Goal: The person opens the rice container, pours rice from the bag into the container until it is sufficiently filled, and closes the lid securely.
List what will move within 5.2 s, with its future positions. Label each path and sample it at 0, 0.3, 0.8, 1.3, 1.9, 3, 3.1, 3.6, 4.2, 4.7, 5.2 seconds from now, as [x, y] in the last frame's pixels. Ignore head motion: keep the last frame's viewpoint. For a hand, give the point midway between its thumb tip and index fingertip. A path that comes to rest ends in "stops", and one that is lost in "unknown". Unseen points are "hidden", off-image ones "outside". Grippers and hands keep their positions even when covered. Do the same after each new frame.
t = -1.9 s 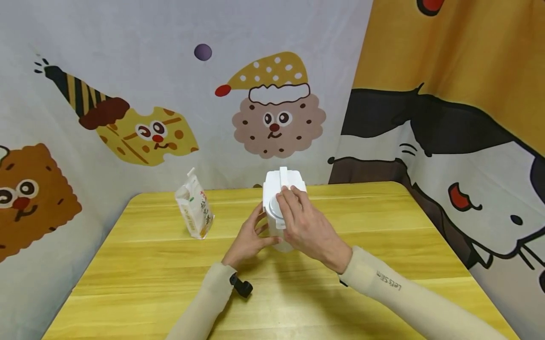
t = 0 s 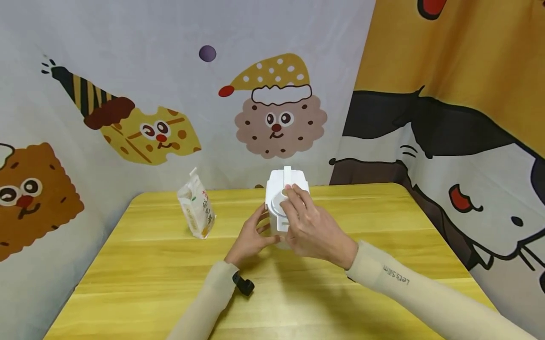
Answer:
right hand: [289, 215] [287, 215] [291, 205] [293, 201] [292, 203] [288, 210] [289, 210] [297, 211] [290, 211] stops

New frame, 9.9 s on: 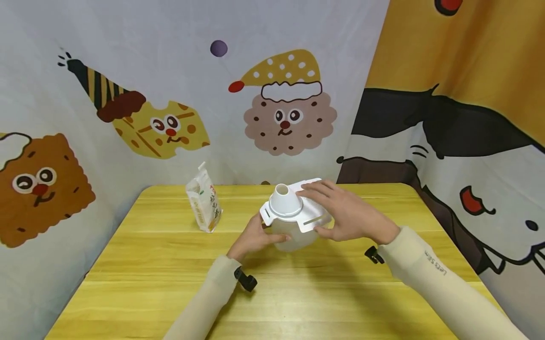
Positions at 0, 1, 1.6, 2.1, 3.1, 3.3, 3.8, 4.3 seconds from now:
left hand: [288, 223] [285, 217] [281, 214] [279, 214] [275, 208] [274, 208] [277, 211] [278, 211]

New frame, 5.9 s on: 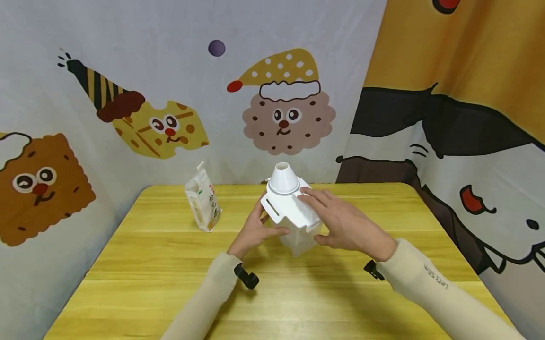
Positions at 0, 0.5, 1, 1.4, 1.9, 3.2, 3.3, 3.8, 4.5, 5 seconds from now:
left hand: [281, 208] [281, 207] [281, 208] [281, 208] [281, 208] [281, 209] [282, 209] [285, 210] [289, 222] [284, 221]

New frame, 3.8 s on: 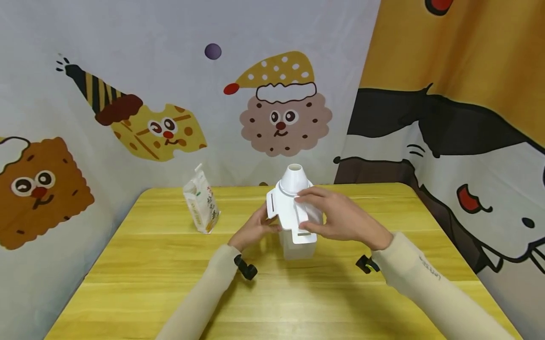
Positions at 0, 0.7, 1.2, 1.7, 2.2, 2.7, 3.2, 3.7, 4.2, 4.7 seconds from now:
left hand: [282, 211] [286, 223] [281, 222] [275, 222] [276, 220] [272, 223] [272, 223] [269, 219] [270, 222] [270, 226]
right hand: [300, 215] [309, 217] [302, 221] [294, 223] [290, 225] [295, 227] [291, 226] [283, 222] [293, 223] [302, 233]

